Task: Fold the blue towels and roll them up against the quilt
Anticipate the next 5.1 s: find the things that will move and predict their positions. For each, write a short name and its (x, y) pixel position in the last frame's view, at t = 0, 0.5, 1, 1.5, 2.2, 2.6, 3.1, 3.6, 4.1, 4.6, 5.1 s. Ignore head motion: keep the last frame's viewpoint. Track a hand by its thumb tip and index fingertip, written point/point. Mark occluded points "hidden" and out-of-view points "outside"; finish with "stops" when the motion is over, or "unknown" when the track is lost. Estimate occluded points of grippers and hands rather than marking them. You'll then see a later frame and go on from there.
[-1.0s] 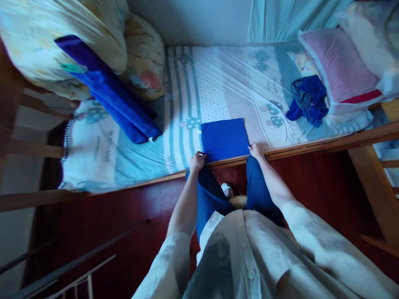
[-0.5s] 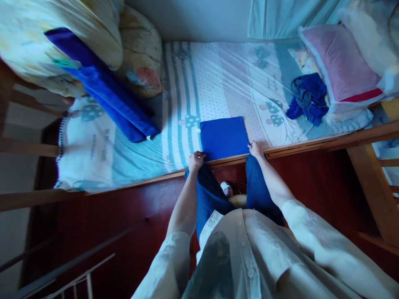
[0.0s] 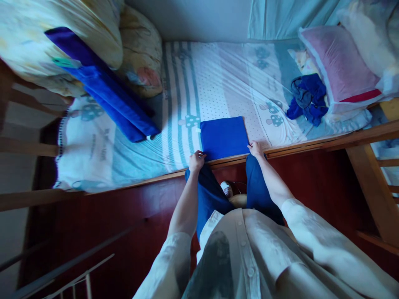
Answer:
right hand: (248, 146)/(248, 145) (243, 150)/(241, 144) (248, 153)/(240, 143) (247, 149)/(242, 146) (247, 146)/(245, 143) stops

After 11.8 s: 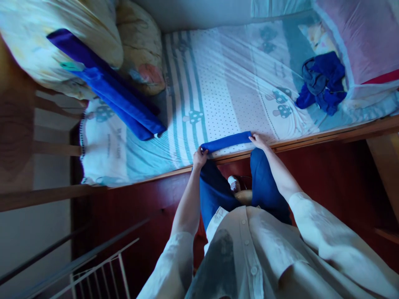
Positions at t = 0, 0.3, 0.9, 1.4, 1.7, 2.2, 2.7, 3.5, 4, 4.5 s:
bright blue towel: (226, 141) (226, 142) (225, 143) (226, 142) (226, 142) (225, 143) (226, 137) (233, 138) (224, 136) (162, 133)
left hand: (206, 150)/(203, 146) (204, 148)/(201, 145) (203, 150)/(201, 147) (201, 149)/(200, 146) (218, 150)/(219, 150) (208, 146)/(213, 147) (203, 135)/(207, 131) (236, 134)/(232, 118) (224, 144)/(207, 108) (188, 150)/(175, 138)
right hand: (248, 137)/(250, 139) (247, 137)/(250, 141) (246, 138)/(249, 141) (246, 138)/(249, 140) (246, 137)/(249, 140) (246, 137)/(249, 140) (251, 139)/(251, 139) (218, 137)/(225, 122) (202, 127)/(220, 114) (98, 137)/(120, 120)

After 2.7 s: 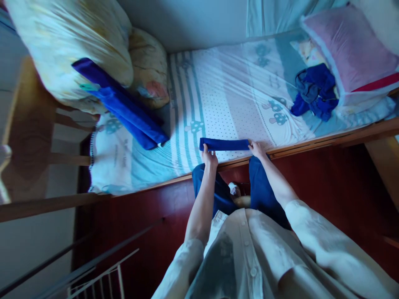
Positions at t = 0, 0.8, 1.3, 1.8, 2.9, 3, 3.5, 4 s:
bright blue towel: (225, 145) (229, 148) (220, 147) (161, 145) (133, 136) (135, 136) (133, 135) (144, 137)
left hand: (203, 143)/(207, 139) (229, 142)/(226, 128) (218, 152)/(203, 121) (188, 158)/(176, 147) (156, 144)/(146, 140) (157, 144)/(147, 140) (156, 146)/(136, 141) (162, 162)/(144, 156)
right hand: (249, 145)/(250, 146) (214, 145)/(221, 132) (198, 137)/(214, 126) (109, 148)/(128, 133) (97, 134)/(105, 123) (98, 135)/(106, 124) (107, 139)/(114, 121) (191, 147)/(197, 136)

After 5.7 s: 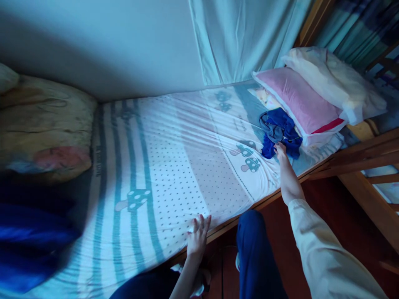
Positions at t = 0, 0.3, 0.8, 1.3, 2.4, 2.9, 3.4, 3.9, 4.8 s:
grey-blue towel with lettering: (273, 132) (273, 138) (276, 219) outside outside outside outside hidden hidden
left hand: (201, 232)/(210, 217) (204, 229)/(210, 214) (225, 255)/(228, 229) outside outside outside outside unknown

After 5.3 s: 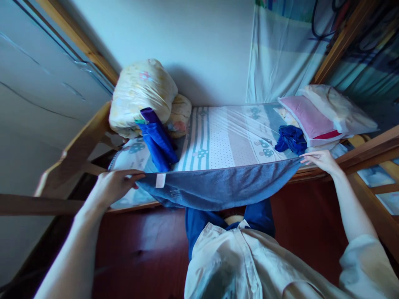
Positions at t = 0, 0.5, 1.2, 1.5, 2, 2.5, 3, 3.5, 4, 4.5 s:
grey-blue towel with lettering: (221, 186) (224, 152) (226, 152) (226, 158) (225, 161) (224, 161) (221, 161) (221, 161) (219, 163) (218, 167)
left hand: (140, 175)/(142, 175) (165, 138)/(167, 139) (183, 168)/(186, 167) (187, 178)/(190, 179) (183, 183)/(186, 185) (194, 169)/(197, 165) (216, 170)/(213, 163) stops
right hand: (301, 157)/(301, 156) (278, 134)/(278, 134) (268, 158)/(265, 157) (267, 166)/(265, 168) (268, 170)/(266, 172) (259, 164)/(258, 164) (211, 167)/(208, 162) (229, 164)/(227, 158) (251, 152)/(249, 152) (259, 145)/(259, 145)

